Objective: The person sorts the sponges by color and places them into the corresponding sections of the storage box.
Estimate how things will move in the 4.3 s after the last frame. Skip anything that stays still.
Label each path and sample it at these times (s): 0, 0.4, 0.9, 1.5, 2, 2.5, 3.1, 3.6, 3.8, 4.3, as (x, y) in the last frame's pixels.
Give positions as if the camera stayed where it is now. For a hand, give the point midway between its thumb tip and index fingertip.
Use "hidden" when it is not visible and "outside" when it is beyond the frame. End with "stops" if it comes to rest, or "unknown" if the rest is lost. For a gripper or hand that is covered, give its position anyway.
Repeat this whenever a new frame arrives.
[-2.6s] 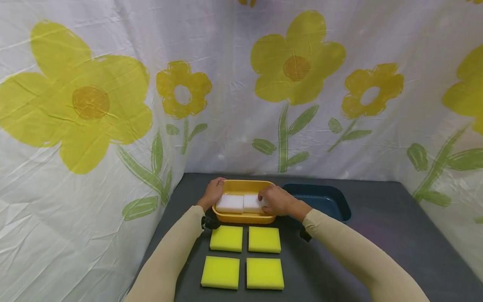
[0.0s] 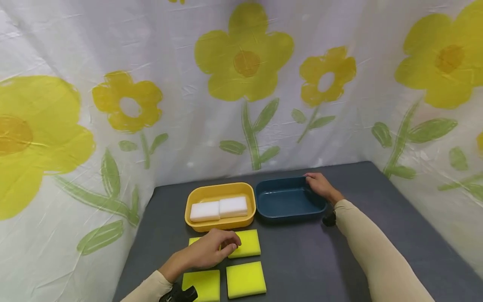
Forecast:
yellow sponge: (246, 243) (246, 243) (246, 242) (245, 243) (247, 242) (253, 235) (267, 207) (285, 198) (289, 198) (294, 200)
left hand: (235, 245) (234, 243) (235, 242) (236, 243) (237, 243) (243, 235) (258, 208) (274, 199) (279, 199) (285, 200)

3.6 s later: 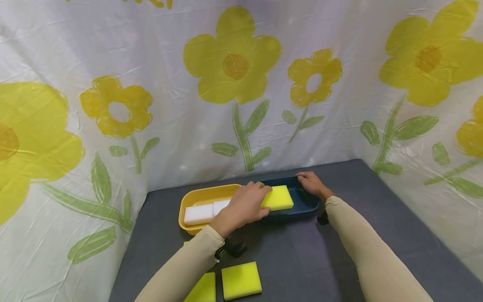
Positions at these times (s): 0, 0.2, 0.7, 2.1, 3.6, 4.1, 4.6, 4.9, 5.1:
yellow sponge: (277, 198) (282, 198) (287, 199) (295, 199) stops
left hand: (267, 199) (272, 199) (278, 199) (286, 200) (291, 200) (289, 204) (276, 223) (266, 238) (256, 250)

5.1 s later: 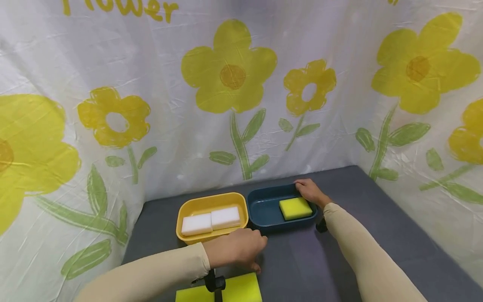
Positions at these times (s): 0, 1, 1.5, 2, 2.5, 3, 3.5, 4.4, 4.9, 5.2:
yellow sponge: (241, 289) (241, 289) (246, 290) (251, 292) (255, 274) (261, 247) (272, 227) (289, 209) (295, 205) (297, 203)

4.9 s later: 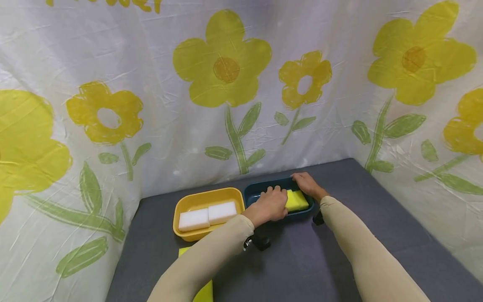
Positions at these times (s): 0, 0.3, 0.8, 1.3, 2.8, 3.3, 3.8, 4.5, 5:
left hand: (282, 201) (285, 198) (288, 198) (291, 196) (287, 193) (283, 198) (267, 206) (228, 233) (202, 251)

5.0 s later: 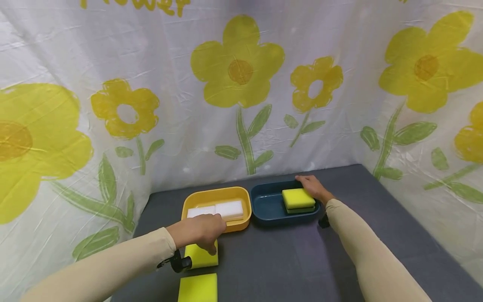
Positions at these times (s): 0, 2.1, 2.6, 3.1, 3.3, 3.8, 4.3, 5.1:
yellow sponge: (202, 255) hidden (233, 229) (248, 211) (256, 205) (270, 198) (274, 201) (277, 206)

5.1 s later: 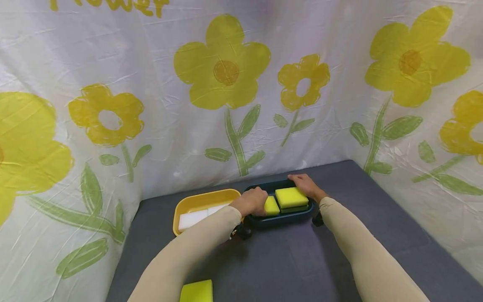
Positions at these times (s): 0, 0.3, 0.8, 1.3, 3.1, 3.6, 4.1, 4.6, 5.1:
yellow sponge: (196, 292) (196, 292) (196, 292) (196, 292) (196, 292) (200, 293) (203, 294) (217, 251) (238, 220)

